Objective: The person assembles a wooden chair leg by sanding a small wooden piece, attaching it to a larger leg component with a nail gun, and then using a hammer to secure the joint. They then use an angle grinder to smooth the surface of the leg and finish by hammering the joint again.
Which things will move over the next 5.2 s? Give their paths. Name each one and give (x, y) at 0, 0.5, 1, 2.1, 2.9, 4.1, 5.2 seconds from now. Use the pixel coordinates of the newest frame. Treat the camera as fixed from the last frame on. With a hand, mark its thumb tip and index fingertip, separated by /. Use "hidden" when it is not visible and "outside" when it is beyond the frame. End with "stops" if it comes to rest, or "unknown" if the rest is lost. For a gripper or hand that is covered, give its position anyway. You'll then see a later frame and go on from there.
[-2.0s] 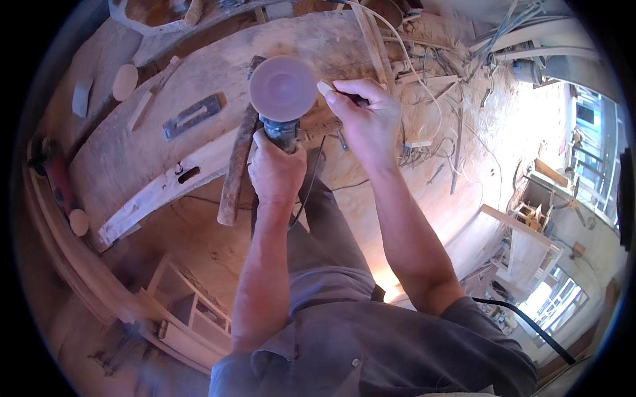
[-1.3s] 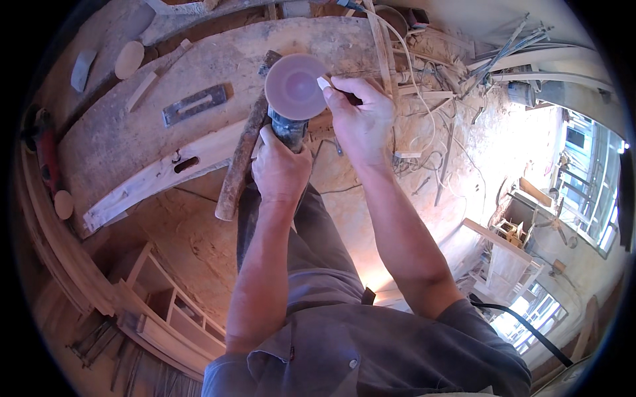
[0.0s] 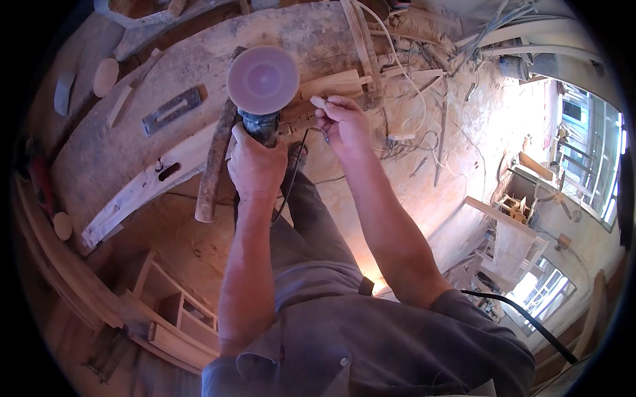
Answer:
black angle grinder with sanding disc: (260, 124) (257, 125) (261, 124) (264, 123) (251, 131) (253, 142) (321, 71)
small wooden plug: (317, 101) (314, 96) (330, 82) (291, 104) (320, 108) (316, 96) hidden
left hand: (275, 139)/(246, 128) (272, 140)/(244, 129) (277, 140)/(248, 130) (276, 138)/(247, 129) (282, 125)/(241, 127) (282, 145)/(256, 134) (357, 66)/(335, 65)
right hand: (328, 102)/(331, 99) (318, 101)/(325, 96) (336, 89)/(332, 91) (304, 112)/(306, 103) (311, 118)/(315, 123) (313, 98)/(317, 108) (365, 142)/(365, 105)

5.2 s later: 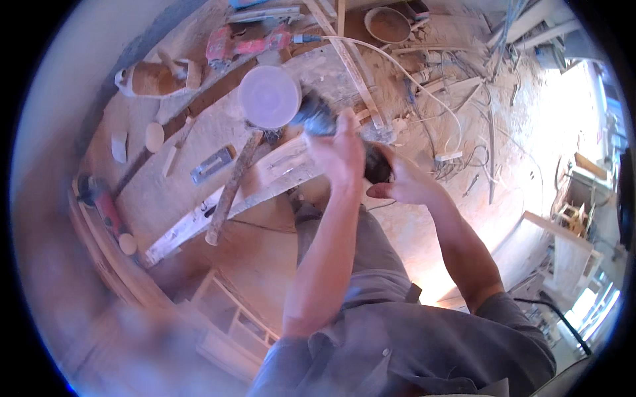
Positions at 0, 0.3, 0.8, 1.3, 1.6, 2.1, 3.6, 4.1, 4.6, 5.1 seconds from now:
black angle grinder with sanding disc: (320, 121) (369, 74) (346, 78) (353, 77) (328, 73) hidden (333, 72) stops
wooden-handled hammer: (238, 174) (238, 174) (238, 174) (238, 174) (224, 187) (218, 159) stops
glue brush: (171, 65) (171, 65) (171, 65) (171, 65) (171, 65) (176, 60) (189, 62) (190, 70) (174, 109) (369, 158)
cut-open plastic glue jug: (157, 78) (157, 78) (157, 78) (157, 78) (157, 78) (157, 78) (180, 54) (159, 75) stops
left hand: (345, 113)/(329, 115) (365, 110)/(355, 103) (324, 112)/(328, 100) (287, 151)/(284, 144) (275, 167)/(272, 155) (276, 159)/(268, 145) (272, 159)/(267, 144) (276, 163)/(270, 148) (287, 163)/(262, 147) (256, 152)/(255, 140)
right hand: (365, 183)/(365, 147) (405, 136)/(403, 115) (397, 109)/(390, 92) (399, 100)/(393, 78) (330, 68)/(322, 54) (184, 61)/(187, 40) (173, 72)/(183, 61) (191, 57)/(194, 60) (210, 84)/(203, 92) (399, 154)/(391, 150)

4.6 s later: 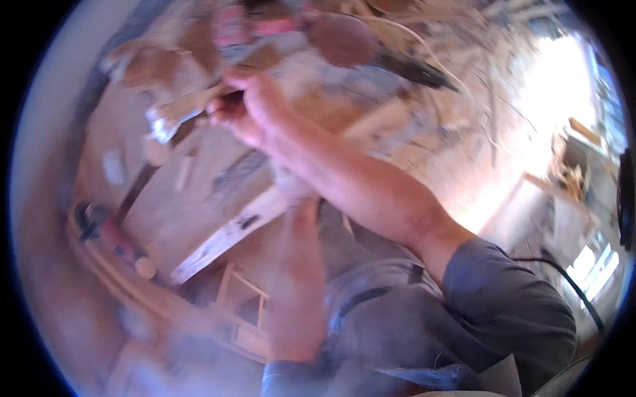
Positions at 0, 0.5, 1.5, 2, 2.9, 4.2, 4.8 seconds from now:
small wooden plug: hidden hidden hidden hidden (396, 151) (398, 132) (378, 138)
glue brush: (189, 106) (421, 151) (352, 79) (183, 46) stops
left hand: (329, 156)/(298, 139) (299, 148)/(297, 135) (315, 152)/(307, 131) (321, 156)/(312, 136) (310, 148)/(303, 129) (312, 148)/(309, 136) (312, 148)/(309, 136)
right hand: (239, 73)/(232, 83) (450, 149)/(442, 145) (393, 81)/(393, 67) (317, 131)/(321, 115) (398, 155)/(392, 149) (409, 135)/(406, 135) (383, 139)/(382, 143)

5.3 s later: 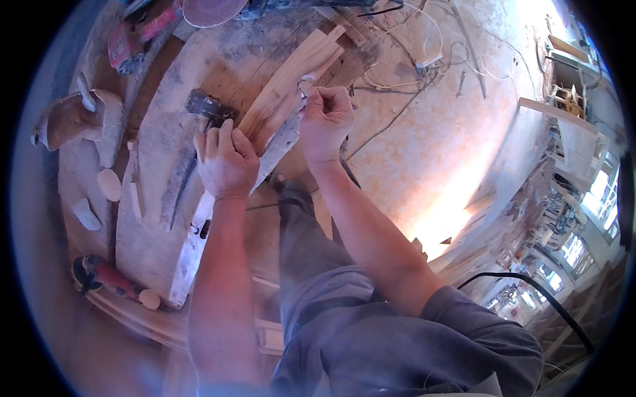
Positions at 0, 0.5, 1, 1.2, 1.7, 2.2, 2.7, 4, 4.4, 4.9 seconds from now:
small wooden plug: (306, 87) (303, 88) (303, 90) (287, 103) (314, 84) stops
red pneumatic nail gun: (131, 43) (131, 43) (131, 43) (131, 43) (131, 43) (134, 40) (122, 22) (369, 107) (370, 106) (372, 111)
left hand: (235, 131)/(231, 121) (234, 133)/(230, 124) (234, 134)/(231, 126) (231, 138)/(227, 130) (238, 135)/(235, 128) (255, 135)/(246, 127) (250, 132)/(245, 130) (303, 93)/(257, 86) stops
right hand: (311, 89)/(312, 97) (308, 93)/(316, 96) (302, 94)/(311, 97) (313, 111)/(321, 103) (306, 87)/(305, 77) (162, 32)/(156, 27) outside (367, 140)/(370, 133) (367, 136)/(372, 127) (370, 143)/(373, 132)

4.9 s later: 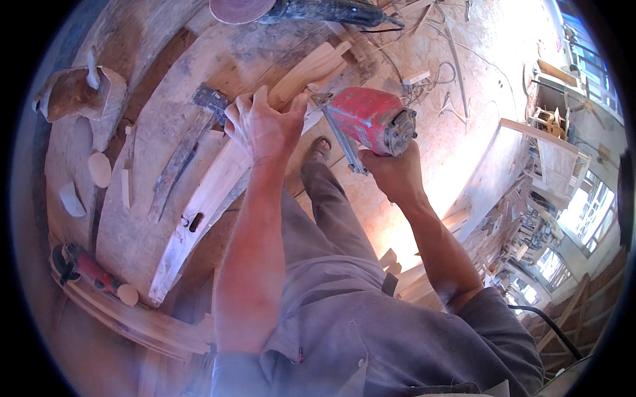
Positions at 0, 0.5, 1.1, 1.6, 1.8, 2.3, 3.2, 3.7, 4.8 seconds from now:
wooden-handled hammer: (183, 149) (183, 149) (183, 149) (183, 149) (183, 149) (188, 154) (208, 144) (367, 118) (334, 118)
red pneumatic nail gun: (366, 121) (364, 120) (415, 82) outside (151, 21) (162, 36) stops
left hand: (303, 99)/(261, 89) (304, 98)/(263, 89) (278, 110)/(263, 106) (292, 117)/(270, 107) (299, 117)/(277, 105) (298, 119)/(273, 107) (282, 121)/(255, 97) (303, 117)/(267, 85) (309, 111)/(272, 83)
right hand: (362, 150)/(364, 140) (361, 149)/(364, 140) (406, 114)/(414, 122) outside outside (175, 183)/(180, 164) (179, 110)/(176, 103) (356, 138)/(359, 118) (333, 130)/(342, 113)

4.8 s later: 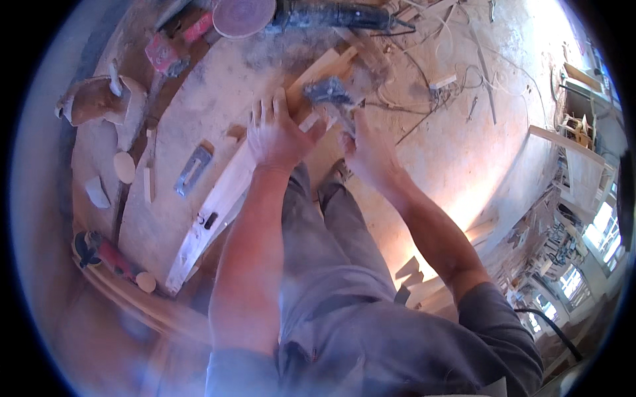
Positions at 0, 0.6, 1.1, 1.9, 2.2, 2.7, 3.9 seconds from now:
wooden-handled hammer: (348, 121) (343, 119) (354, 121) (307, 172) (180, 151) (192, 135) (192, 135)
wooden chair leg: (288, 107) (288, 107) (288, 107) (288, 107) (288, 107) (295, 134) (309, 171)
left hand: (321, 115)/(283, 87) (319, 115)/(282, 86) (321, 117)/(284, 87) (270, 158)/(244, 133) (235, 200)/(210, 179) (225, 218)/(218, 185) (325, 169)/(323, 140)
right hand: (346, 134)/(354, 116) (340, 130)/(349, 113) (346, 135)/(352, 120) (263, 146)/(269, 144) (176, 146)/(181, 150) (315, 140)/(315, 137) (313, 153)/(312, 145)

